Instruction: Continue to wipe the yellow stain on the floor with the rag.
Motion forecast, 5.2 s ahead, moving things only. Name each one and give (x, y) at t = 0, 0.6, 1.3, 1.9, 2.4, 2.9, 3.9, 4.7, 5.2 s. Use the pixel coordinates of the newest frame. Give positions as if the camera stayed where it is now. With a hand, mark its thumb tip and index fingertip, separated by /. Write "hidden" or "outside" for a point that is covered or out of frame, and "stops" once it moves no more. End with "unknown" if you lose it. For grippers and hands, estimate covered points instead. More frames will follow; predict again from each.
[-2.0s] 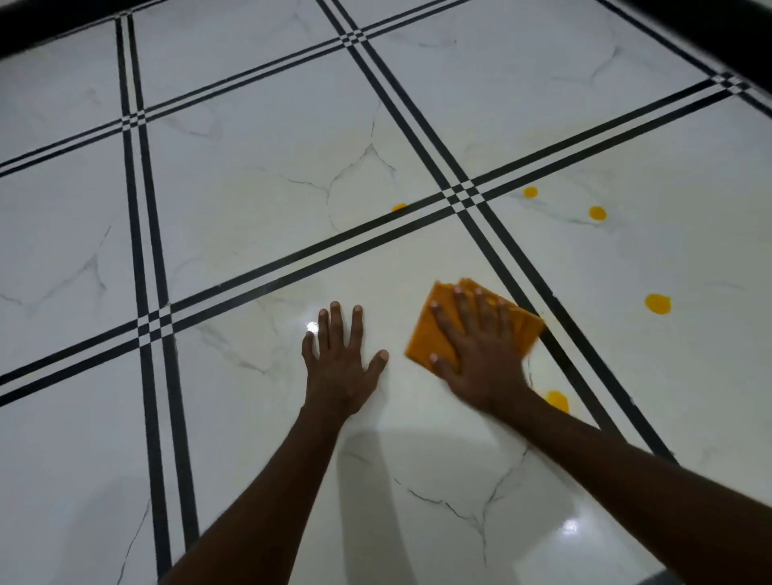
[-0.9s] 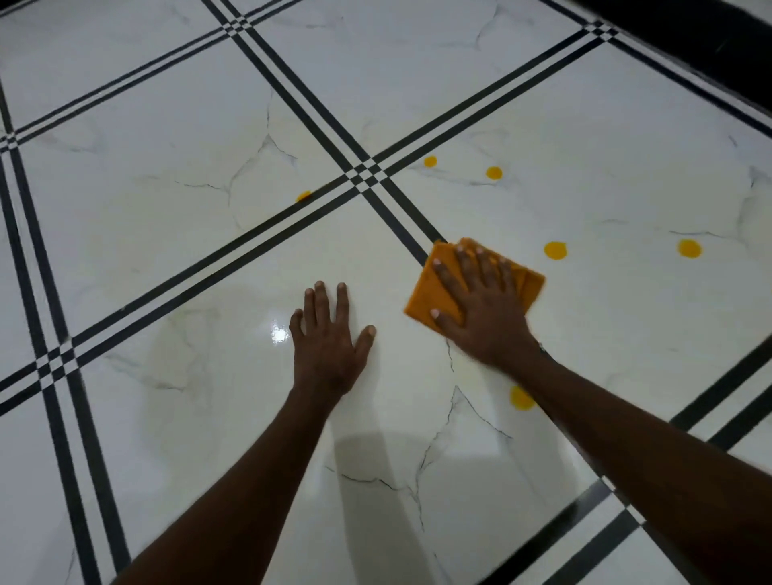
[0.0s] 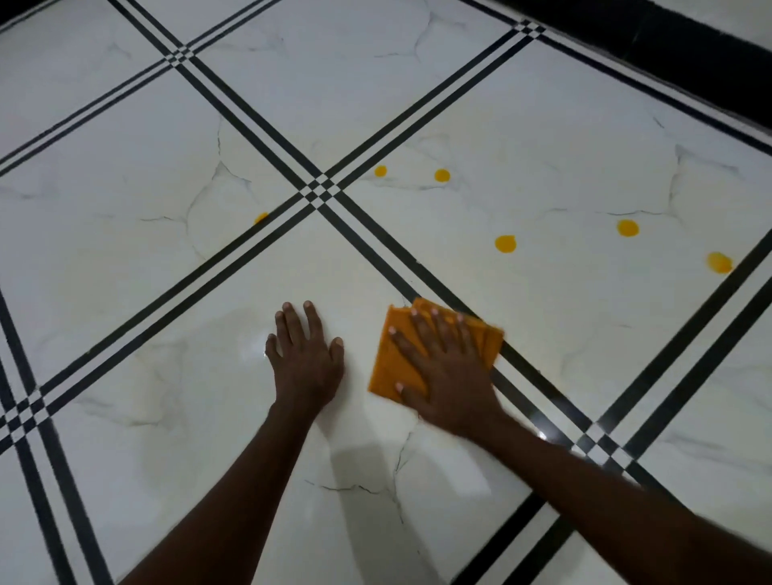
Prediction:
orange rag: (435, 355) (424, 344) (508, 228) (539, 360) (556, 339) (446, 369) (589, 273) (610, 232) (614, 280)
left hand: (335, 337)/(305, 304) (336, 334)/(305, 301) (335, 335)/(304, 301) (391, 322)/(370, 278) (397, 319)/(373, 274) (402, 310)/(392, 269) (441, 282)/(429, 231) (496, 324)/(502, 237) (570, 319)/(543, 241)
right hand: (399, 382)/(400, 325) (459, 311)/(487, 279) (503, 261)/(484, 233) (500, 350)/(527, 305) (513, 329)/(548, 285) (415, 387)/(430, 330) (558, 271)/(581, 238) (585, 237)/(601, 211) (577, 280)/(609, 239)

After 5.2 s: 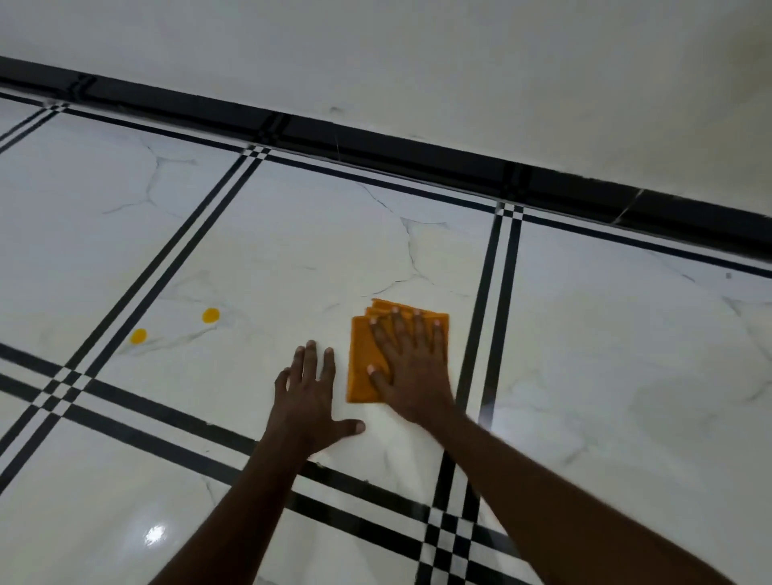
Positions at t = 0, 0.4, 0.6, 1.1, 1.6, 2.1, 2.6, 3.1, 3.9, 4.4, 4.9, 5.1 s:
orange rag: (398, 353) (510, 313) (416, 328) (416, 323) (343, 307) (245, 293) (184, 299) (122, 352) outside outside (124, 407) (109, 451)
left hand: (367, 420)/(327, 345) (385, 401)/(358, 334) (350, 401)/(315, 337) (289, 430)/(263, 362) (190, 437)/(156, 384) (146, 458)/(93, 408) (130, 468)/(77, 420) (1, 543)/outside outside outside (59, 550)/outside (72, 543)/outside
right hand: (369, 367)/(379, 319) (476, 316)/(503, 285) (390, 340)/(406, 298) (386, 333)/(405, 298) (306, 324)/(325, 289) (205, 316)/(231, 280) (144, 325)/(167, 284) (84, 388)/(98, 338) outside outside (89, 446)/(92, 390) (88, 487)/(68, 440)

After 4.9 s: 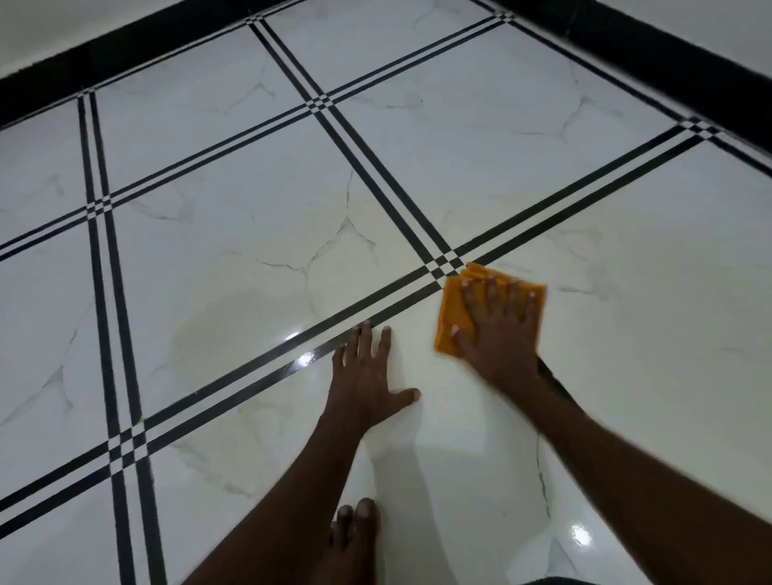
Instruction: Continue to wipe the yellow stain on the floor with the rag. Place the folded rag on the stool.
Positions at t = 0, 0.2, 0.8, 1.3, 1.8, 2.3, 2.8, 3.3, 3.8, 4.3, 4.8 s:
orange rag: (490, 315) (464, 340) (519, 349) (517, 286) hidden hidden hidden hidden hidden hidden hidden
left hand: (420, 388)/(382, 324) (433, 391)/(390, 325) (445, 365)/(447, 296) (442, 299)/(425, 278) unknown
right hand: (455, 327)/(471, 285) (442, 355)/(441, 311) (491, 392)/(502, 342) (516, 287)/(508, 295) unknown

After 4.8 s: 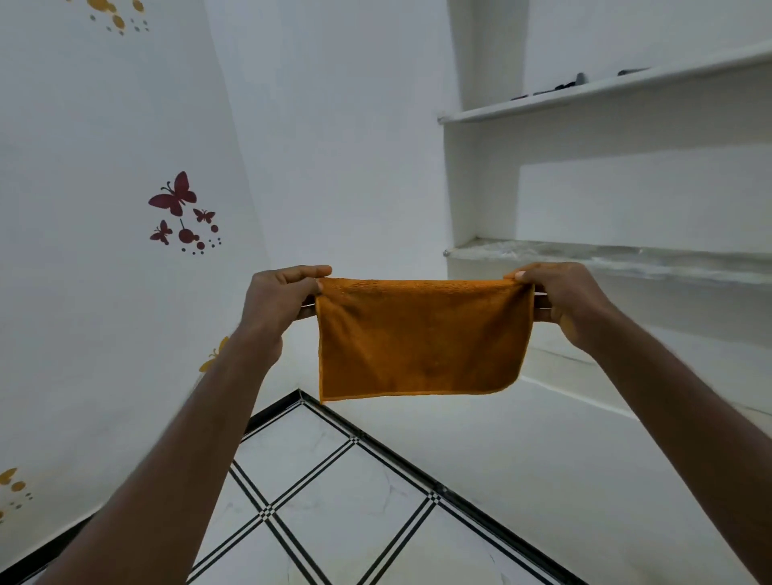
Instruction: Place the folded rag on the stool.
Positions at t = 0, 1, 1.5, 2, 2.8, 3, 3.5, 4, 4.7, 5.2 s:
orange rag: (423, 337) (590, 327) (569, 387) (579, 394) outside outside hidden hidden hidden hidden
left hand: (316, 285)/(325, 273) (444, 261)/(451, 275) (500, 298)/(496, 309) (592, 318)/(567, 314) (598, 455)/(590, 454) outside unknown
right hand: (520, 278)/(507, 281) (714, 223)/(709, 254) (608, 275)/(613, 289) (677, 271)/(617, 324) outside/(751, 515) outside unknown

